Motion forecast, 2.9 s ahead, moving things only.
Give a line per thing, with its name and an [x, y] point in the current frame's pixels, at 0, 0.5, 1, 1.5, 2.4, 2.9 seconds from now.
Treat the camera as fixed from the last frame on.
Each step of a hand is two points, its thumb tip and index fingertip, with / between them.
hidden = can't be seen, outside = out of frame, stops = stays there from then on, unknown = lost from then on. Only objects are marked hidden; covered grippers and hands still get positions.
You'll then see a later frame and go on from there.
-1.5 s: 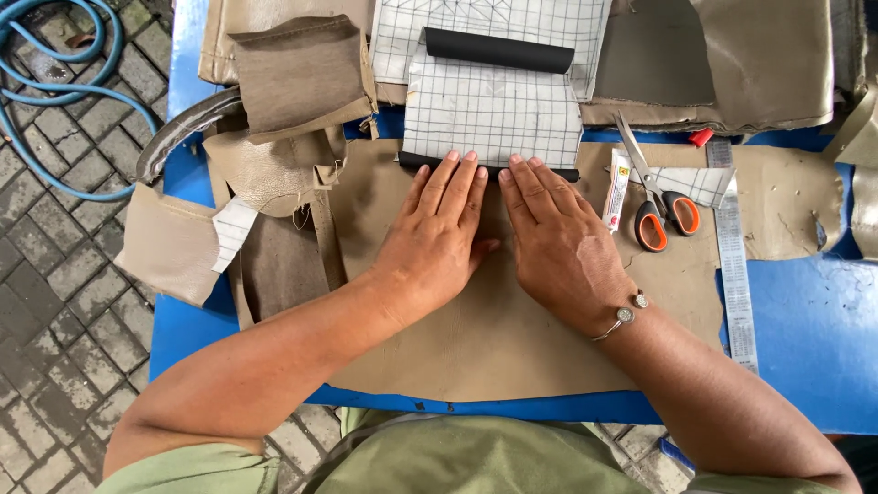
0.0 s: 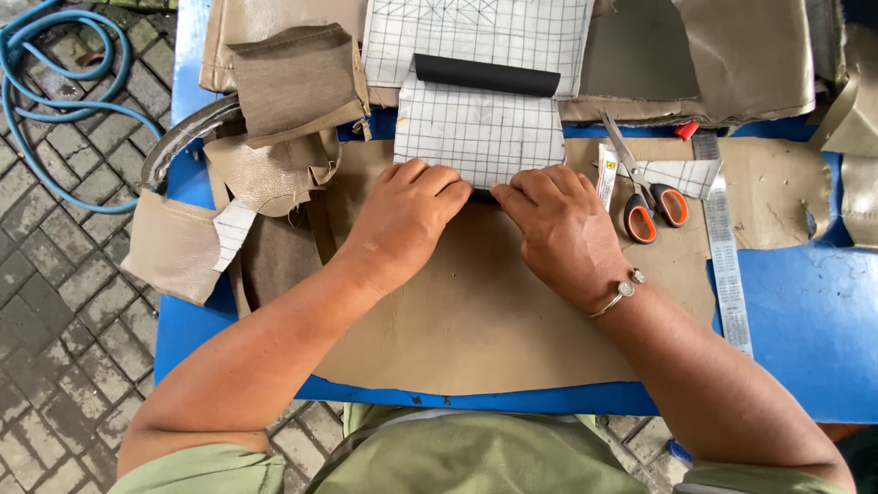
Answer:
left hand: [453, 200]/[455, 198] [460, 217]/[474, 199] [459, 222]/[475, 192] [465, 241]/[471, 196] [462, 216]/[475, 188] [449, 198]/[464, 192]
right hand: [521, 201]/[504, 198] [521, 198]/[503, 192] [511, 221]/[496, 194] [518, 223]/[495, 184] [518, 210]/[500, 182] [518, 201]/[510, 193]

